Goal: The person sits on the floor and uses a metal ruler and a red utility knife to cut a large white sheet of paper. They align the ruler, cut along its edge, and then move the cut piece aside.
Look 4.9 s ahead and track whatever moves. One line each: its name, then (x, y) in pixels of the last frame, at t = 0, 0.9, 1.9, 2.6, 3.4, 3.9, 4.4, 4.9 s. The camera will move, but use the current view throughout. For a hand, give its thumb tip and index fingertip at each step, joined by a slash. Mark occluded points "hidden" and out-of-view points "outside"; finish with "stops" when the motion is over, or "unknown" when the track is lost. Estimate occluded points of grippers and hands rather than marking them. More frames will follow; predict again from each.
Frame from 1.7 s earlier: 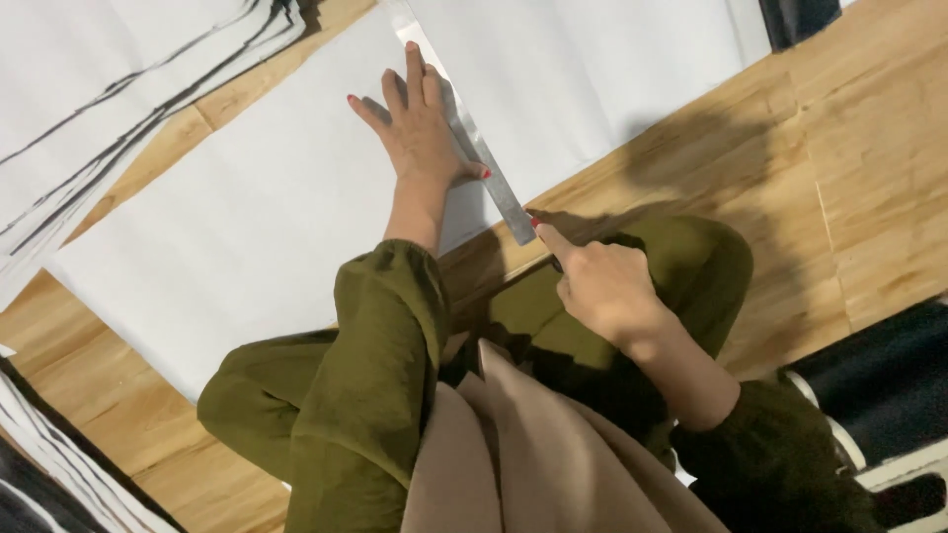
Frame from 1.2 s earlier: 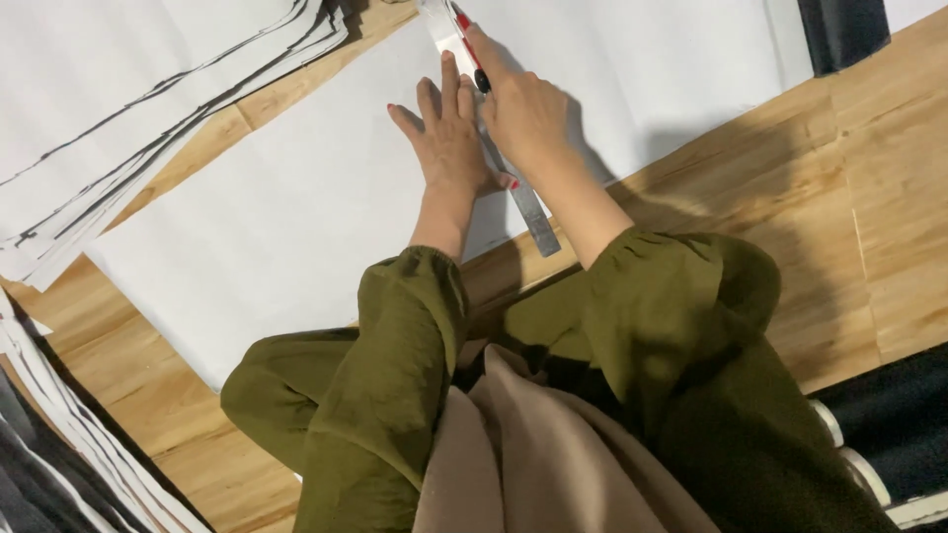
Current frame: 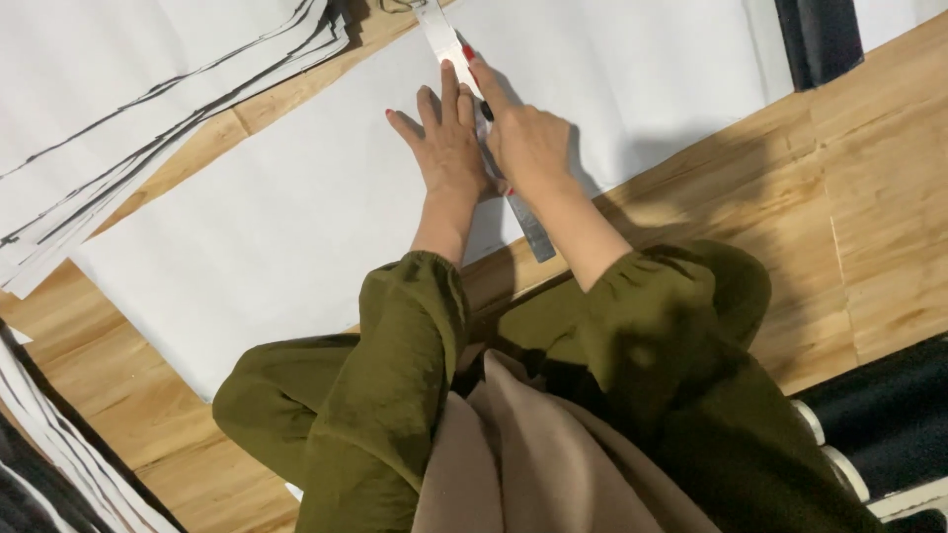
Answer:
red utility knife: (476, 81) (473, 78) (524, 193) (569, 260) (481, 79) (565, 252) (501, 102) (466, 54)
right hand: (500, 126)/(479, 64) (499, 125)/(480, 66) (549, 240)/(534, 181) (598, 284)/(569, 229) (507, 126)/(485, 68) (600, 295)/(566, 240) (529, 148)/(507, 87) (481, 95)/(467, 34)

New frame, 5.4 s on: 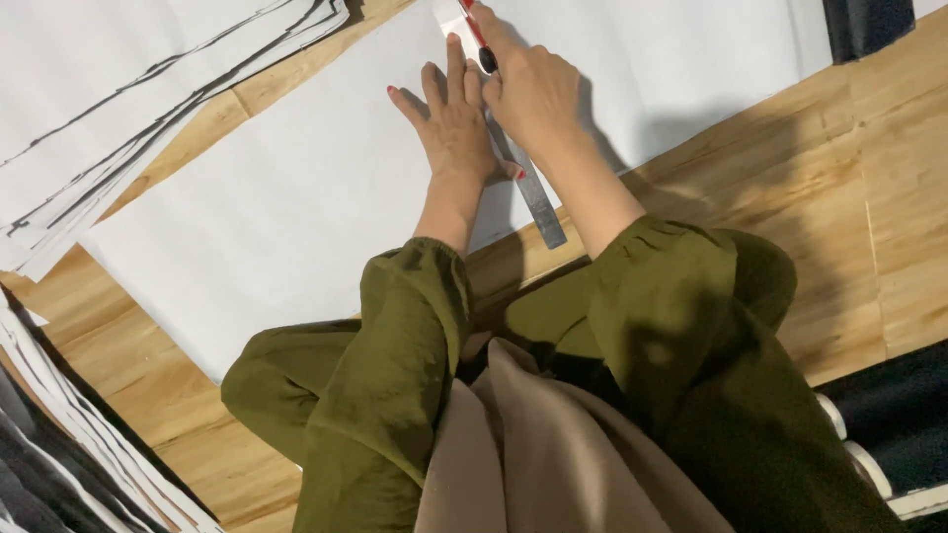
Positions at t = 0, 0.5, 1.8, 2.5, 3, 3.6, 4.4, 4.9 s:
red utility knife: (477, 34) (535, 160) (491, 69) (530, 162) (508, 108) (498, 86) (499, 84) (556, 211)
left hand: (519, 175)/(469, 61) (516, 175)/(469, 63) (506, 170)/(467, 60) (501, 170)/(467, 63) (509, 171)/(466, 65) (489, 157)/(466, 63) (507, 167)/(467, 62) (513, 170)/(468, 60)
right hand: (504, 79)/(479, 8) (541, 199)/(536, 139) (518, 114)/(497, 47) (554, 207)/(536, 142) (533, 151)/(515, 94) (523, 132)/(505, 65) (522, 130)/(504, 70) (587, 256)/(565, 195)

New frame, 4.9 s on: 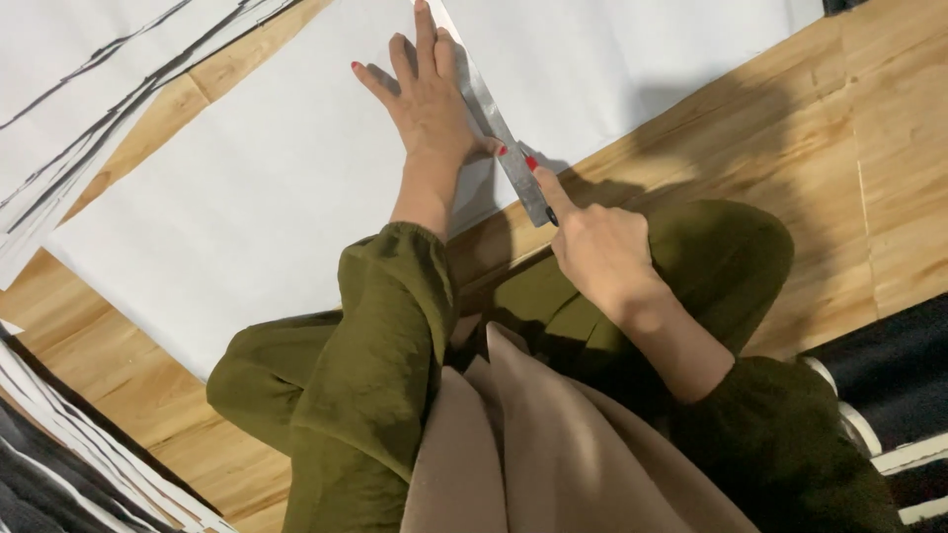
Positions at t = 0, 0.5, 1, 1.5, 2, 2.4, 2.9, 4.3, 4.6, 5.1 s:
red utility knife: (541, 187) (562, 212) (468, 52) (465, 50) (535, 176) (551, 194) outside (474, 32) outside (481, 71)
left hand: (494, 146)/(439, 29) (503, 153)/(439, 29) (475, 133)/(436, 32) (454, 129)/(435, 32) (497, 148)/(437, 29) (502, 151)/(438, 28) (498, 152)/(442, 29) (493, 157)/(437, 39) (499, 154)/(437, 30) (490, 151)/(435, 31)
right hand: (574, 232)/(549, 169) (592, 248)/(565, 190) (498, 97)/(473, 29) (495, 99)/(468, 26) (571, 219)/(541, 158) (585, 225)/(552, 165) (472, 39)/outside (509, 90)/(474, 16) (469, 34)/outside (519, 123)/(480, 53)

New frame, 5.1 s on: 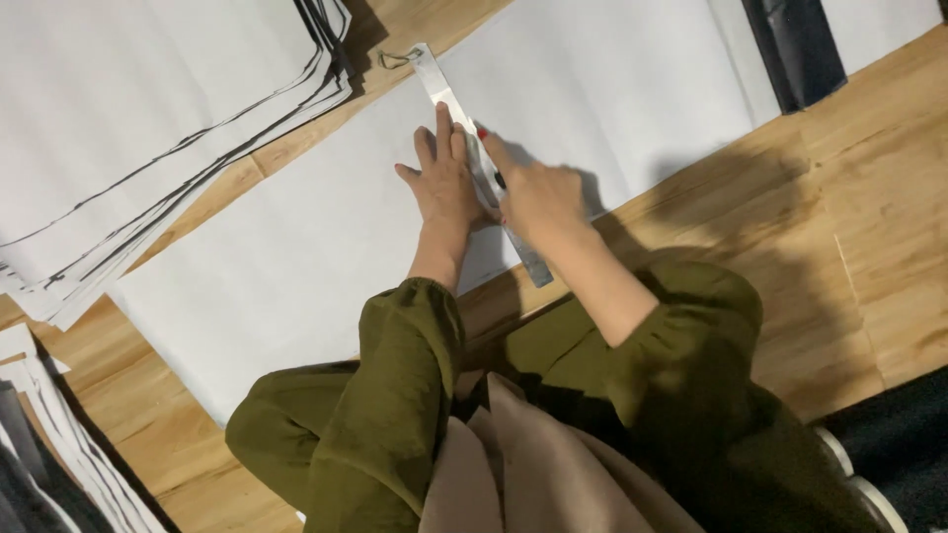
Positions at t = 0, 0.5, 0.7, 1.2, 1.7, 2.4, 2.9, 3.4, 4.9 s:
red utility knife: (490, 155) (556, 280) (559, 264) (457, 98) (465, 118) (543, 263) (512, 178) (455, 93) (445, 81)
right hand: (522, 197)/(490, 142) (573, 318)/(555, 269) (580, 297)/(556, 247) (482, 138)/(457, 82) (489, 153)/(465, 101) (558, 304)/(545, 253) (535, 227)/(512, 169) (482, 134)/(453, 77) (468, 124)/(443, 66)

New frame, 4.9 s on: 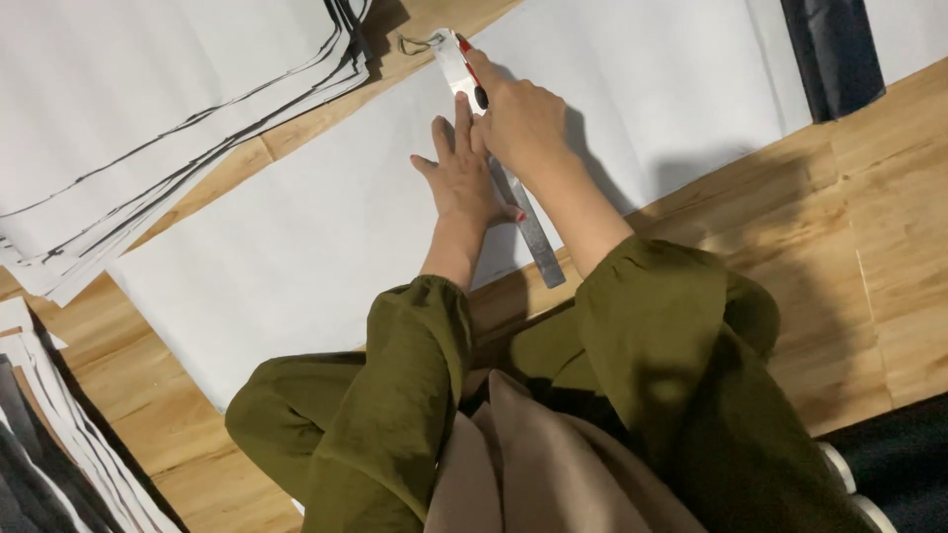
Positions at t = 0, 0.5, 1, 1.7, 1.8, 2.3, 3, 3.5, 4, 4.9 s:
red utility knife: (472, 71) (484, 102) (483, 106) (555, 246) (564, 258) (543, 165) (492, 127) (566, 278) (551, 202) (485, 100)
left hand: (523, 219)/(476, 110) (521, 220)/(475, 116) (505, 210)/(475, 122) (513, 218)/(479, 123) (518, 221)/(479, 124) (521, 222)/(475, 124) (517, 220)/(474, 122) (525, 222)/(478, 125) (519, 219)/(476, 123) (515, 217)/(474, 117)
right hand: (493, 117)/(471, 55) (509, 139)/(484, 81) (503, 150)/(482, 90) (575, 287)/(559, 236) (583, 297)/(566, 248) (562, 218)/(540, 157) (508, 166)/(494, 103) (583, 311)/(565, 265) (569, 254)/(547, 198) (511, 145)/(485, 84)

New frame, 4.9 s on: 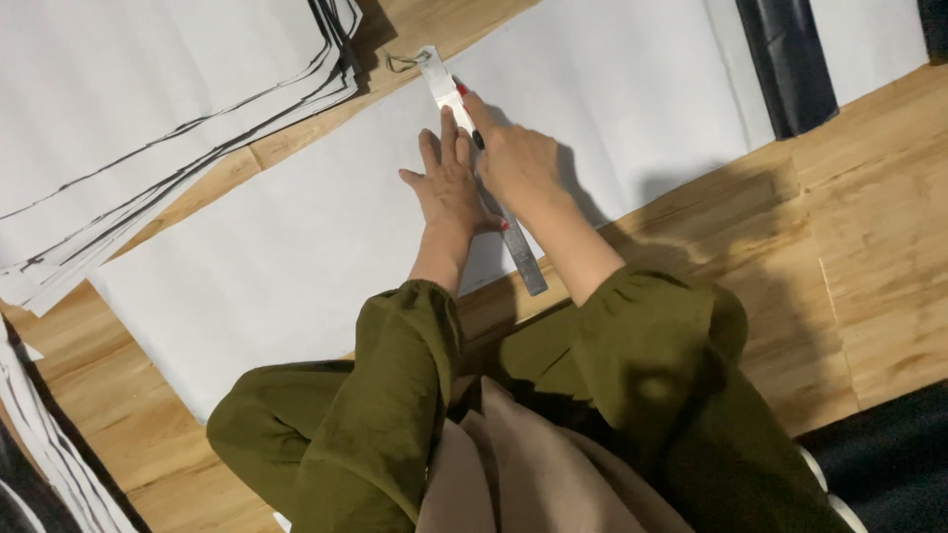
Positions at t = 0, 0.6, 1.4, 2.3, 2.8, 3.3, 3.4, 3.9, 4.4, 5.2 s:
red utility knife: (470, 114) (535, 258) (517, 224) (751, 39) (757, 64) (617, 58) (581, 99) (469, 105) (468, 107) (586, 202)
right hand: (495, 158)/(469, 100) (554, 304)/(537, 255) (529, 261)/(519, 210) (748, 68)/(721, 34) (845, 51)/outside (620, 58)/(608, 44) (576, 101)/(597, 64) (466, 138)/(467, 94) (468, 135)/(462, 88) (585, 251)/(584, 189)

